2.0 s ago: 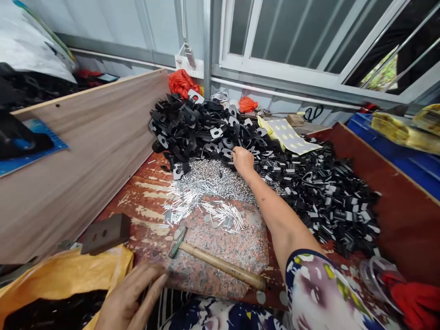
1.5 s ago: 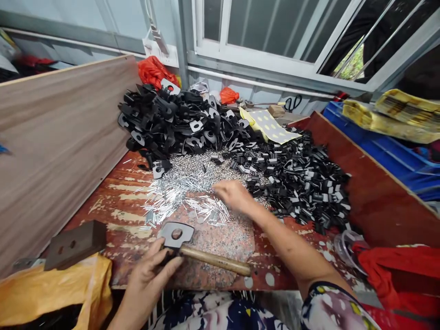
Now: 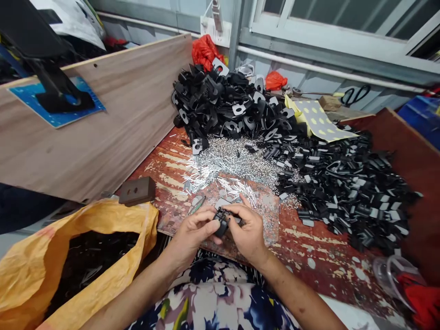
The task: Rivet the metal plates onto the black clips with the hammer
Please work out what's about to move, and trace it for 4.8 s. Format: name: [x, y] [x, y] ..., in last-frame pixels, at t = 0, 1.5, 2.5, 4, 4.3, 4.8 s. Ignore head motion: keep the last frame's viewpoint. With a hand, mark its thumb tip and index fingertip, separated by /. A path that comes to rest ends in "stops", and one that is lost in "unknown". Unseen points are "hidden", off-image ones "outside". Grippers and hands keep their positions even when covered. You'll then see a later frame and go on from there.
black clip plate with round hole: [221, 217] [212, 211] [188, 216] [180, 218] [172, 221] [177, 223]
small black clip piece: [223, 218] [210, 220] [186, 225] [173, 227] [164, 231] [173, 236]
left hand: [222, 224]/[224, 230] [211, 222]/[210, 228] [189, 228]/[188, 225] [177, 226]/[170, 238] [161, 224]/[167, 228] [172, 222]/[178, 230]
right hand: [229, 215]/[220, 213] [257, 182]/[252, 180] [230, 212]/[228, 213] [214, 184]/[209, 186] [214, 188]/[206, 188] [183, 227]/[180, 232]

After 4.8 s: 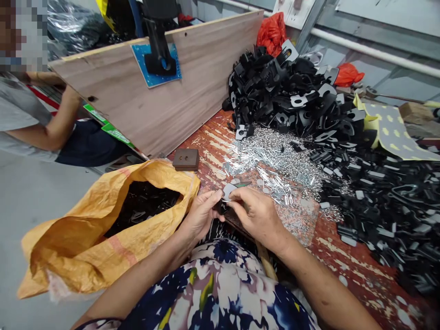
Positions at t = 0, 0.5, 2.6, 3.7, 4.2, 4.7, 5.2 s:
black clip plate with round hole: [241, 132] [241, 132] [241, 132] [224, 190] [225, 190] [226, 195] [256, 211]
small black clip piece: hidden hidden hidden [341, 192] [321, 209] [303, 215] [284, 207]
left hand: [224, 193]/[224, 202] [221, 205]/[217, 209] unknown
right hand: [234, 200]/[230, 203] [223, 210]/[223, 218] [260, 153]/[250, 148] [342, 196]/[340, 188] [328, 205]/[322, 200] [313, 224]/[301, 209] [292, 210]/[284, 203]

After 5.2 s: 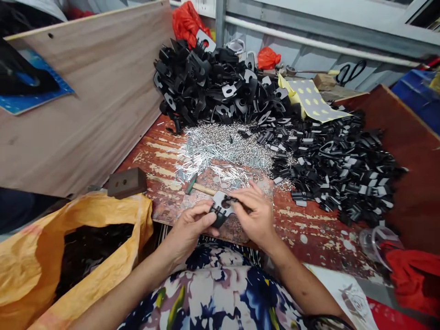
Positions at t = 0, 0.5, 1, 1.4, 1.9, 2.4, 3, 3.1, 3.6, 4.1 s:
black clip plate with round hole: [221, 207] [212, 205] [199, 209] [191, 207] [173, 203] [165, 207] [169, 202] [170, 201] [179, 198] [171, 221]
small black clip piece: [231, 200] [208, 214] [196, 218] [182, 215] [163, 212] [154, 217] [150, 217] [151, 217] [156, 222] [162, 227]
left hand: [217, 215]/[220, 217] [207, 214]/[211, 217] [197, 221]/[198, 224] [193, 213]/[189, 227] [173, 211]/[169, 226] [156, 215]/[150, 231] [142, 205]/[156, 210] [152, 203]/[161, 209] [164, 207]/[162, 214] [167, 232]/[161, 226]
right hand: [239, 200]/[229, 196] [214, 216]/[200, 207] [230, 178]/[232, 182] [195, 221]/[182, 213] [182, 216]/[157, 209] [171, 171]/[172, 177] [164, 197]/[148, 187] [163, 205]/[148, 195] [157, 220]/[150, 220] [173, 227]/[162, 229]

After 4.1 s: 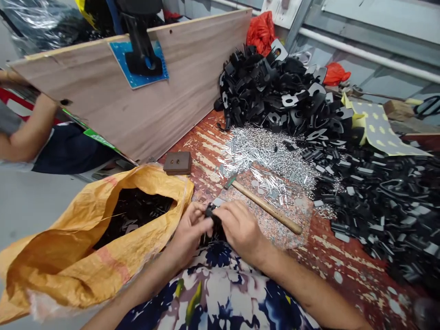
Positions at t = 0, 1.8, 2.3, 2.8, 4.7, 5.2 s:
wooden-handled hammer: [263, 204] [246, 216] [255, 222] stops
black clip plate with round hole: [289, 100] [289, 100] [289, 103] [239, 193] [230, 220] [237, 218]
small black clip piece: hidden hidden hidden hidden [331, 193] [289, 226]
right hand: [222, 217]/[212, 215] [254, 212]/[254, 214] [294, 108]/[286, 104] [264, 187]/[255, 187] [332, 199]/[327, 192] [293, 231]/[286, 220]

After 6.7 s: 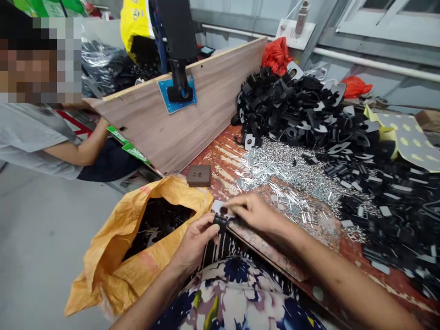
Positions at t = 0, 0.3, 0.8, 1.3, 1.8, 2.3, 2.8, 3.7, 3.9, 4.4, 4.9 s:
wooden-handled hammer: [276, 240] [276, 240] [276, 240] [276, 240] [276, 240] hidden hidden [272, 234] [260, 239] [262, 235] [281, 237]
black clip plate with round hole: [221, 214] [209, 210] [216, 219] [218, 207] [219, 199] [225, 207] [234, 213] [228, 224] [225, 227] [226, 227] hidden
small black clip piece: [221, 222] [207, 217] [215, 227] [215, 215] [212, 208] [221, 217] hidden hidden hidden hidden hidden
left hand: [221, 225]/[223, 229] [208, 221]/[209, 225] [224, 233]/[213, 240] [215, 213]/[207, 225] [210, 203]/[210, 212] [221, 204]/[224, 211] [233, 215]/[230, 220] [230, 220]/[227, 232] [225, 218]/[221, 233] [228, 218]/[224, 234] [170, 214]/[173, 212]
right hand: [232, 204]/[220, 203] [217, 174]/[215, 175] [220, 242]/[223, 221] [236, 157]/[235, 157] [236, 157]/[235, 157] [230, 211]/[229, 216] [236, 226]/[230, 231] [282, 247]/[272, 229] [278, 251]/[263, 229] [271, 245]/[260, 225] [268, 162]/[260, 161]

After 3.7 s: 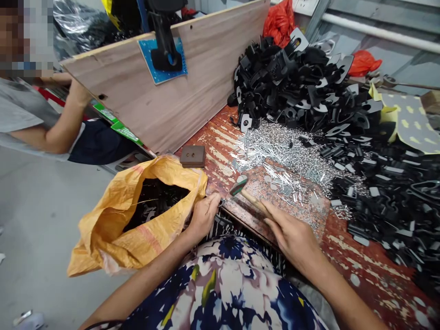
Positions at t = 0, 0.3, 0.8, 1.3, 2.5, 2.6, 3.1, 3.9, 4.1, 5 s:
wooden-handled hammer: [263, 210] [251, 214] [254, 211] [273, 212] stops
black clip plate with round hole: [246, 122] [246, 122] [246, 122] [246, 122] [234, 186] [232, 186] [200, 206] [200, 234] [209, 221] [243, 214]
small black clip piece: hidden hidden hidden hidden [307, 138] [296, 141] [293, 138] [288, 174] [256, 222] [271, 212]
left hand: [223, 197]/[220, 208] [218, 196]/[215, 209] [221, 195]/[217, 210] [162, 188]/[166, 188] [237, 190]/[234, 197] [237, 189]/[234, 197] [192, 213]/[192, 225] [190, 247]/[186, 262] [201, 238]/[195, 250] [244, 237]/[238, 243]
right hand: [272, 221]/[264, 205] [268, 225]/[254, 204] [262, 220]/[253, 203] [265, 142]/[256, 141] [306, 140]/[299, 135] [302, 141]/[296, 138] [294, 144]/[290, 139] [296, 175]/[285, 168] [266, 218]/[253, 213] [276, 219]/[268, 214]

